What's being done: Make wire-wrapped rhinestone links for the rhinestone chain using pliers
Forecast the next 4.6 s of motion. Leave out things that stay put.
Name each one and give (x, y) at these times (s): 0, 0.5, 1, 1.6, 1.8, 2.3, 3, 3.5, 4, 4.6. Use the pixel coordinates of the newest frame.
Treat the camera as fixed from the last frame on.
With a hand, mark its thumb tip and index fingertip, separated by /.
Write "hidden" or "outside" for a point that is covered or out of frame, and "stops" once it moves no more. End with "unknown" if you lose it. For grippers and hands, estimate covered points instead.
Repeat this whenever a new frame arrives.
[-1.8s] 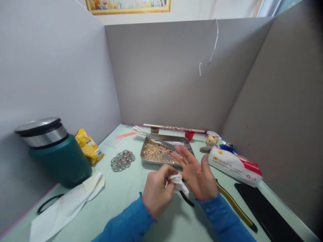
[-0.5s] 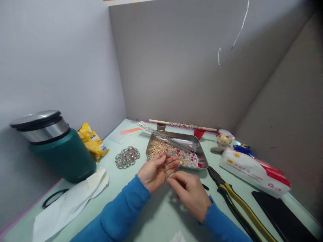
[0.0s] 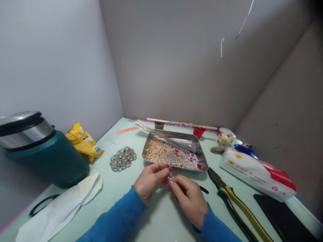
wire-wrapped rhinestone link piece: (170, 177) (178, 179) (183, 175) (177, 169) (176, 168) (178, 179) (181, 180) (183, 181) (180, 181) (186, 190)
white and red tissue pack: (257, 175) (257, 175) (257, 175) (257, 175) (257, 175) (257, 175) (257, 175) (257, 175) (257, 175) (233, 153)
left hand: (172, 170)/(171, 169) (180, 177)/(178, 178) (181, 190)/(190, 185) (173, 170)/(177, 171) (170, 166)/(177, 168) (166, 170)/(177, 183) (171, 173)/(180, 185) (175, 180)/(182, 191) (178, 177)/(180, 190) (186, 188)/(186, 203)
right hand: (171, 180)/(174, 192) (180, 170)/(180, 172) (184, 170)/(184, 173) (186, 168)/(182, 172) (185, 169)/(181, 171) (188, 172)/(183, 178) (188, 174)/(182, 179) (190, 177)/(189, 186) (219, 182)/(214, 187) (254, 163)/(256, 152)

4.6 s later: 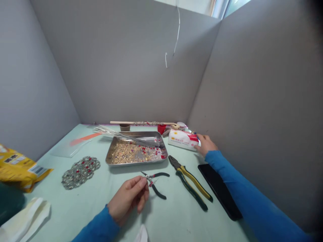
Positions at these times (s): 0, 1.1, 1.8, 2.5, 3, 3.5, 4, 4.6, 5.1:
wire-wrapped rhinestone link piece: (148, 178) (151, 186) (151, 185) (138, 169) (140, 174) (141, 176) stops
black smartphone: (220, 190) (217, 187) (215, 182) (210, 176) stops
left hand: (147, 177)/(148, 189) (151, 183)/(150, 197) (151, 183)/(151, 196) (128, 166)/(133, 172) (134, 170)/(139, 176) (138, 174)/(140, 182) (139, 173)/(141, 183) (140, 174)/(141, 184) (138, 172)/(140, 184)
right hand: (196, 144)/(197, 136) (210, 182)/(222, 172) (209, 180)/(221, 169) (142, 166)/(138, 169) (145, 168)/(139, 174) (142, 171)/(143, 180) (142, 172)/(144, 180) (142, 173)/(144, 184) (142, 172)/(140, 180)

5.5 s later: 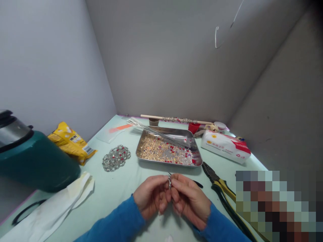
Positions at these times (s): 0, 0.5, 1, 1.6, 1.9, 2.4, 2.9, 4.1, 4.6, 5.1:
small black-handled pliers: (197, 184) (178, 183) (179, 182) (175, 183) (175, 183) (176, 187) (175, 189) stops
wire-wrapped rhinestone link piece: (170, 182) (165, 177) (162, 175) (163, 171) stops
left hand: (168, 175)/(171, 190) (162, 170)/(163, 181) (163, 169)/(161, 180) (163, 169)/(160, 182) (164, 170)/(161, 182) (166, 172)/(163, 182) (163, 167)/(165, 178) (165, 172)/(163, 170) (165, 172)/(163, 172) (165, 173)/(164, 172)
right hand: (171, 178)/(169, 185) (181, 191)/(185, 180) (182, 190)/(177, 184) (178, 189)/(175, 180) (179, 189)/(175, 182) (178, 192)/(170, 194) (178, 195)/(169, 197) (183, 189)/(170, 196) (181, 189)/(170, 198) (180, 186)/(170, 194)

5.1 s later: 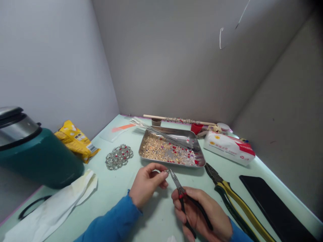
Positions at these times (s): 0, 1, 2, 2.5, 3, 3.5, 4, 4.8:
small black-handled pliers: (180, 190) (176, 190) (178, 189) (176, 189) (175, 191) (172, 187) (171, 189) (170, 182)
left hand: (169, 172)/(167, 172) (171, 171)/(167, 174) (169, 174)/(167, 178) (169, 176)/(168, 181) (165, 178)/(167, 184) (165, 176)/(166, 182) (166, 167)/(167, 168) (168, 172)/(166, 171)
right hand: (183, 186)/(174, 194) (180, 186)/(171, 197) (179, 186)/(172, 197) (177, 187)/(171, 199) (175, 191)/(169, 201) (173, 190)/(173, 203) (173, 186)/(165, 195) (170, 180)/(164, 189)

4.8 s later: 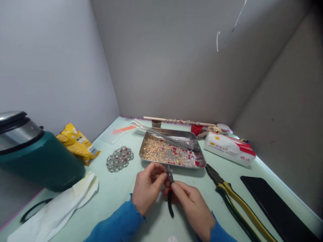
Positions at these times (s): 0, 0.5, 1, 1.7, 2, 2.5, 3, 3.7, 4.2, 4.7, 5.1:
small black-handled pliers: (171, 184) (175, 180) (177, 190) (179, 185) (180, 185) (180, 189) (179, 188) (180, 189) (181, 188) (182, 193) (179, 189)
wire-wrapped rhinestone link piece: (168, 172) (174, 170) (175, 181) (177, 181) (177, 182) (174, 181) (172, 180) (173, 182) (176, 184) (177, 187) (174, 183)
left hand: (168, 174)/(166, 172) (179, 186)/(176, 180) (187, 212)/(186, 201) (177, 186)/(176, 173) (179, 189)/(180, 180) (175, 188)/(177, 176) (172, 188)/(176, 175) (174, 188)/(180, 173) (175, 185)/(176, 172) (183, 197)/(185, 184) (179, 192)/(180, 177)
right hand: (170, 182)/(165, 190) (176, 181)/(179, 198) (180, 191)/(173, 201) (179, 185)/(173, 192) (179, 189)/(170, 189) (174, 193)/(168, 192) (177, 191)/(169, 188) (178, 195)/(168, 188) (176, 191)/(168, 192) (175, 194)/(170, 197) (176, 192)/(171, 195)

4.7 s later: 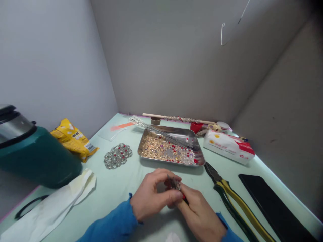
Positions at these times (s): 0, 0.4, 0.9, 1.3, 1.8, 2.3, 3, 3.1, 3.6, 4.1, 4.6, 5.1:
small black-handled pliers: (180, 191) (178, 188) (178, 191) (180, 188) (179, 183) (179, 183) (179, 197) (178, 187) (178, 186) (178, 189) (185, 187) (187, 183)
wire-wrapped rhinestone link piece: (175, 185) (172, 182) (172, 184) (178, 180) (178, 171) (178, 173) (174, 188) (173, 178) (170, 178) (171, 182) (183, 175) (186, 170)
left hand: (182, 196)/(184, 182) (178, 191)/(179, 175) (177, 193)/(176, 177) (181, 199)/(181, 182) (177, 210)/(183, 201) (178, 200)/(183, 186) (177, 195)/(182, 181) (175, 187)/(178, 171) (177, 189)/(176, 170) (178, 193)/(180, 173) (183, 214)/(182, 208) (182, 213)/(181, 201)
right hand: (174, 192)/(168, 195) (174, 190)/(169, 193) (175, 194)/(167, 195) (176, 192)/(167, 195) (178, 188)/(174, 201) (178, 188)/(178, 203) (169, 198)/(169, 203) (173, 188)/(169, 194) (175, 189)/(171, 187) (177, 192)/(172, 196) (180, 192)/(180, 205) (183, 188)/(177, 195)

